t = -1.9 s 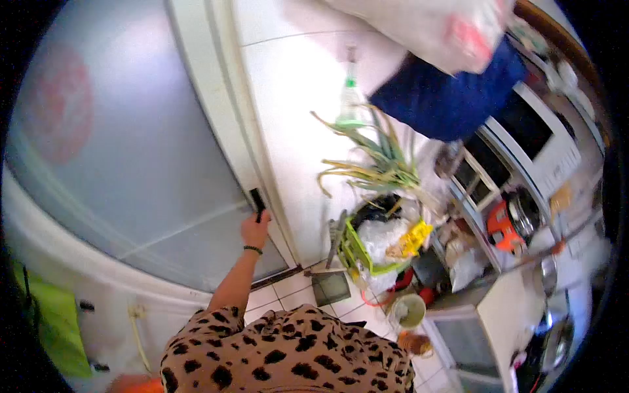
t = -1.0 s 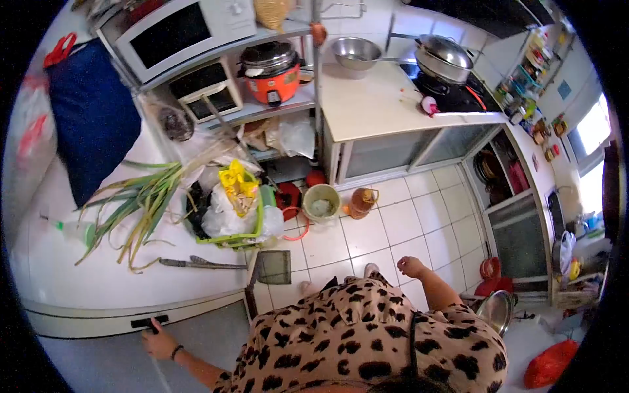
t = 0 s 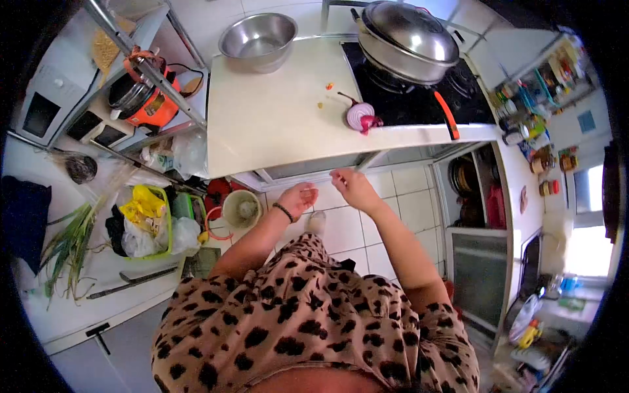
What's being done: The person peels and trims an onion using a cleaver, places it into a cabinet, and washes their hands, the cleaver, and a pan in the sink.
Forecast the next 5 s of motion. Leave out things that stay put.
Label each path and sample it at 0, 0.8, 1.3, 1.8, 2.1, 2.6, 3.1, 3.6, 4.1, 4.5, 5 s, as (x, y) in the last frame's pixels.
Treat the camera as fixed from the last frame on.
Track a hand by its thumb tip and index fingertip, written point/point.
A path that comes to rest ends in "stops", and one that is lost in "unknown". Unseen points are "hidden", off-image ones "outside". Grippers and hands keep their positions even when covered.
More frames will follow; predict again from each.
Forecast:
red onion: (361, 116) (295, 132) (307, 143) (289, 177) (293, 181) (322, 218) (276, 286) (213, 267) (242, 251) (242, 262) (223, 261)
small orange food scraps: (329, 86) (329, 86) (336, 94) (344, 104) (349, 110) hidden hidden hidden hidden hidden hidden
left hand: (306, 182)/(311, 186) (290, 133)/(276, 127) (319, 144)/(302, 124) (295, 160)/(285, 158) (289, 161)/(291, 162) (325, 198)/(323, 198) (252, 284)/(267, 274) (181, 272)/(195, 259) (201, 258)/(220, 245) (206, 267)/(231, 256) (198, 259)/(214, 253)
right hand: (336, 182)/(335, 177) (306, 140)/(298, 110) (322, 104)/(318, 98) (323, 116)/(322, 113) (354, 104)/(349, 103) (404, 200)/(402, 198) (277, 218)/(275, 213) (205, 244)/(199, 234) (220, 233)/(215, 235) (217, 237)/(219, 246) (233, 222)/(238, 224)

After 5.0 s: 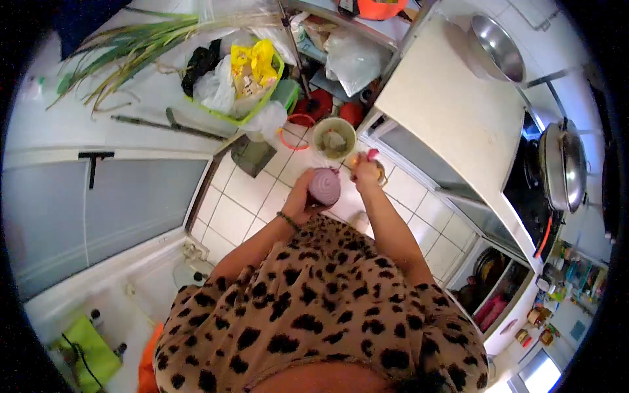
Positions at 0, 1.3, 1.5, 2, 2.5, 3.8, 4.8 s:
red onion: (323, 187) (304, 103) (309, 97) (295, 84) (296, 93) (260, 87) (301, 92)
left hand: (309, 169)/(326, 175) (306, 105)/(299, 100) (310, 101)/(296, 87) (296, 98)/(280, 67) (301, 110)/(270, 71) (261, 103)/(232, 67) (287, 100)/(306, 78)
right hand: (353, 155)/(352, 158) (334, 120)/(334, 119) (328, 109)/(327, 108) (317, 99)/(315, 106) (323, 101)/(318, 104) (294, 92)/(295, 90) (347, 106)/(348, 101)

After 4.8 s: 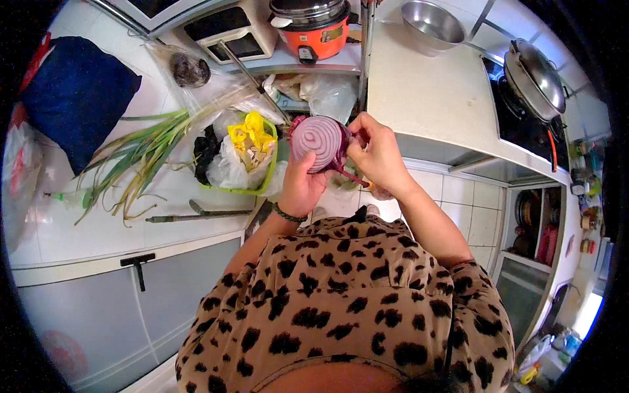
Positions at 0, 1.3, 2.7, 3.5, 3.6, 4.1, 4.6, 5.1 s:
red onion: (318, 143) (329, 163) (323, 153) (326, 161) (328, 160) (331, 157) (332, 164) (336, 171)
left hand: (313, 153)/(315, 132) (326, 157)/(328, 154) (331, 153)/(318, 146) (329, 158)/(322, 151) (327, 155)/(325, 152) (333, 153)/(328, 151) (338, 161)/(330, 156) (340, 169)/(337, 161)
right hand: (355, 140)/(354, 136) (357, 153)/(354, 155) (335, 154)/(334, 153) (346, 166)/(349, 167) (353, 162)/(353, 164) (341, 159)/(341, 152) (343, 166)/(342, 157) (345, 161)/(343, 161)

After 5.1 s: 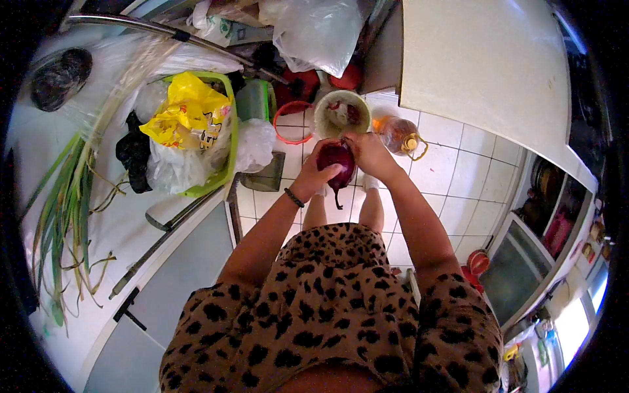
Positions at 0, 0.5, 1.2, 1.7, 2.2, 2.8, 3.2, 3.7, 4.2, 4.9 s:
red onion: (335, 164) (324, 140) (328, 151) (328, 150) (326, 138) (327, 140) (326, 144) (327, 140) (328, 146) (329, 146)
left hand: (342, 166)/(336, 143) (305, 134)/(321, 122) (335, 163)/(329, 134) (334, 154)/(324, 136) (310, 140)/(331, 128) (335, 148)/(316, 123) (322, 147)/(323, 130) (307, 140)/(330, 129) (328, 151)/(326, 134) (299, 146)/(340, 134)
right hand: (350, 143)/(346, 141) (346, 125)/(344, 113) (346, 158)/(342, 135) (350, 144)/(353, 142) (358, 135)/(360, 131) (353, 138)/(354, 136) (357, 130)/(358, 132) (362, 130)/(360, 122) (356, 146)/(354, 139) (356, 134)/(357, 136)

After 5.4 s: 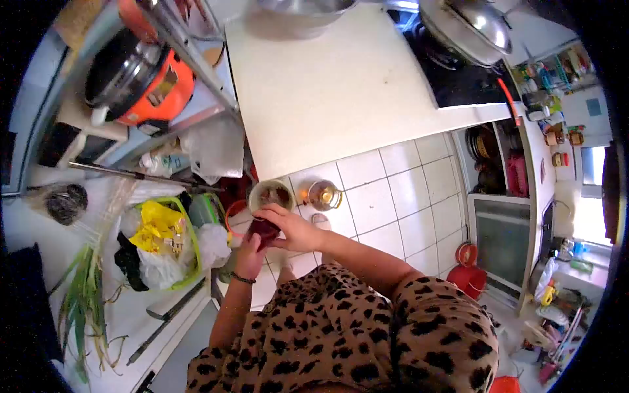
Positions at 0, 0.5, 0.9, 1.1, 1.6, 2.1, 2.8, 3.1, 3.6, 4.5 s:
red onion: (263, 232) (423, 211) (540, 237) (551, 235) (569, 204) (574, 205) (578, 204) (576, 199) (568, 176) (534, 117)
left hand: (249, 233)/(262, 218) (379, 210)/(399, 220) (452, 197)/(453, 189) (421, 205)/(424, 197) (565, 180)/(555, 181) (579, 198)/(571, 204) (582, 201)/(577, 199) (579, 199)/(575, 193) unknown
right hand: (273, 245)/(256, 213) (414, 218)/(447, 199) (530, 242)/(552, 236) (543, 240)/(559, 234) (564, 208)/(575, 203) unknown

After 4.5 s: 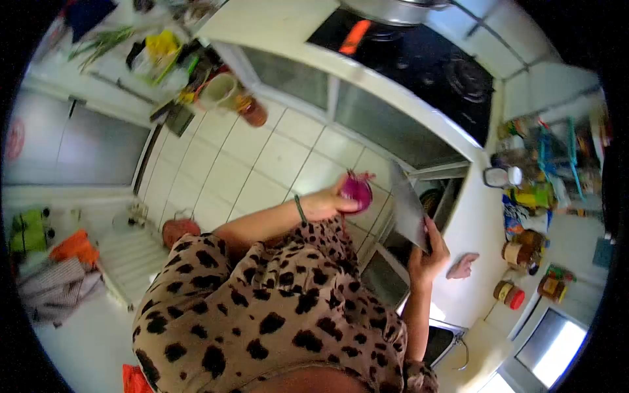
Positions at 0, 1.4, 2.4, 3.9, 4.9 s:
red onion: (355, 194) (211, 59) (212, 61) (189, 60) (190, 58)
steel cleaver: (409, 208) (200, 64) (234, 82) (205, 42) (207, 37)
left hand: (366, 211)/(371, 183) (211, 66)/(212, 62) (213, 66)/(214, 57) (188, 61)/(197, 54) (193, 63)/(190, 49)
right hand: (428, 245)/(436, 222) (220, 70)/(216, 59) (237, 91)/(240, 89) (201, 59)/(206, 54) (200, 57)/(205, 50)

